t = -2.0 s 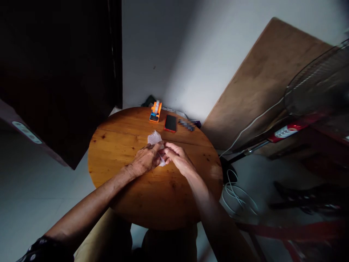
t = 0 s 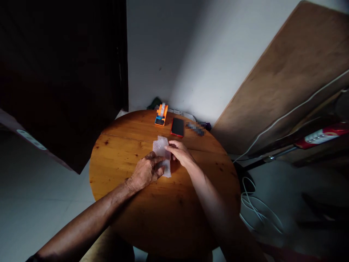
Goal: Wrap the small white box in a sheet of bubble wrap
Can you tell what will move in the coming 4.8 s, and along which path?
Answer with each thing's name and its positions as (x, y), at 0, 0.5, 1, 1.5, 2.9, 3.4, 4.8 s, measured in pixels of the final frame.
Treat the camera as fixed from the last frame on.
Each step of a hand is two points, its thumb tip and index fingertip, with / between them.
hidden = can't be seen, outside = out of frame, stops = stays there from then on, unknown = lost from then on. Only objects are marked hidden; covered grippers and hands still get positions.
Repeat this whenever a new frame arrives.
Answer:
sheet of bubble wrap: (162, 154) (162, 153) (161, 151) (163, 157) (163, 168) (162, 164) (161, 167)
left hand: (162, 167)/(167, 159) (162, 167)/(166, 160) (161, 166)/(166, 158) (160, 165)/(155, 156) (160, 171)/(159, 164) (163, 169)/(163, 156) (164, 163)/(160, 152)
right hand: (164, 147)/(165, 145) (161, 148)/(162, 147) (161, 145)/(161, 142) (166, 157)/(166, 156) (168, 170)/(163, 168) (166, 158)/(166, 162) (164, 153)/(164, 157)

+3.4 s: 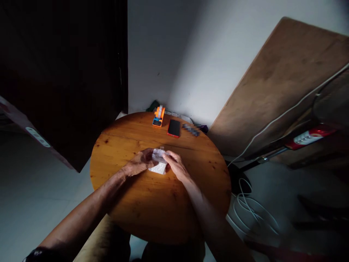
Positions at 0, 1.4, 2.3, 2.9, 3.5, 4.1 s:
left hand: (160, 164)/(160, 154) (160, 159)/(157, 149) (156, 156)/(155, 149) (155, 155)/(154, 150) stops
right hand: (162, 155)/(162, 159) (160, 150)/(160, 154) (161, 161)/(154, 161) (159, 163)/(156, 166) (165, 159)/(162, 157) (173, 152)/(169, 154)

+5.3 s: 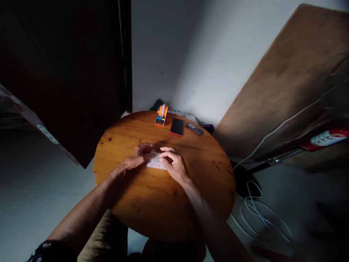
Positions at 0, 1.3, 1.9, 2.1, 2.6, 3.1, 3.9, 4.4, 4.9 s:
left hand: (155, 156)/(154, 146) (155, 156)/(155, 147) (156, 156)/(155, 148) (157, 157)/(156, 148) (157, 159)/(157, 149) (157, 158)/(157, 149) (151, 150)/(150, 147) stops
right hand: (163, 158)/(160, 158) (167, 154)/(164, 156) (162, 159)/(159, 160) (163, 157)/(160, 160) (164, 155)/(161, 159) (163, 156)/(159, 159) (178, 156)/(172, 156) unknown

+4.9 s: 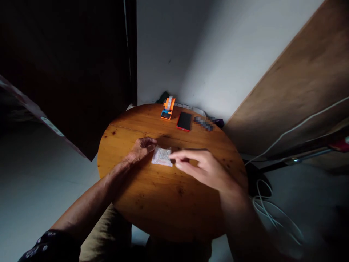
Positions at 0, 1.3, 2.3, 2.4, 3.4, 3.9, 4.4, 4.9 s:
sheet of bubble wrap: (162, 156) (163, 157) (165, 160) (165, 161) (170, 159) (172, 153) (170, 145) (171, 149)
left hand: (157, 147)/(157, 144) (160, 153)/(160, 142) (165, 155)/(161, 156) (164, 154)/(160, 155) (163, 149)/(165, 140) (165, 157)/(160, 155) (147, 144)/(146, 148) (157, 147)/(160, 138)
right hand: (178, 162)/(173, 159) (169, 156)/(166, 154) (183, 143)/(180, 140) (178, 149)/(176, 140) (178, 144)/(178, 149) (183, 142)/(183, 147) (190, 140)/(188, 143) (191, 139)/(186, 136)

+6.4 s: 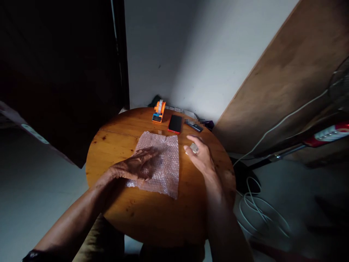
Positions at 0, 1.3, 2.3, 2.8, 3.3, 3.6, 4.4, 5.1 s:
sheet of bubble wrap: (156, 163) (156, 161) (152, 161) (150, 161) (152, 162) (156, 163) stops
small white box: (194, 148) (194, 150) (191, 149) (169, 151) (161, 159) (163, 162) (158, 160) (156, 160)
left hand: (150, 181)/(159, 153) (148, 166)/(148, 147) (156, 190)/(165, 165) (156, 192)/(166, 165) (155, 189)/(168, 170) (148, 171)/(156, 156) (150, 169)/(158, 150) (148, 168)/(157, 150)
right hand: (185, 146)/(183, 137) (169, 155)/(166, 149) (187, 148)/(190, 141) (174, 152)/(171, 138) (160, 154)/(157, 150) (160, 165)/(159, 151) (159, 166)/(155, 153) (158, 163)/(154, 152)

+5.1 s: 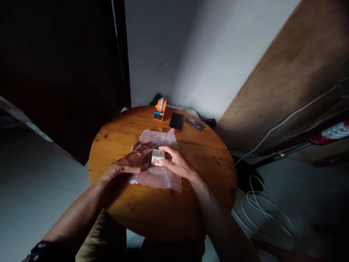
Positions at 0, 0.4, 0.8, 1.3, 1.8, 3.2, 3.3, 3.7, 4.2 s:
sheet of bubble wrap: (156, 162) (156, 162) (157, 162) (156, 162) (157, 161) (162, 150) (161, 150) (161, 151) (157, 149)
left hand: (150, 165)/(158, 147) (150, 165)/(157, 145) (148, 166)/(156, 146) (148, 166)/(158, 146) (149, 166)/(156, 146) (161, 154)/(154, 153) unknown
right hand: (159, 160)/(156, 149) (161, 156)/(160, 145) (161, 162)/(156, 152) (162, 165)/(157, 147) (162, 161)/(157, 151) (167, 158)/(165, 153) (167, 159)/(165, 154) (169, 152)/(166, 148) (158, 161)/(155, 158)

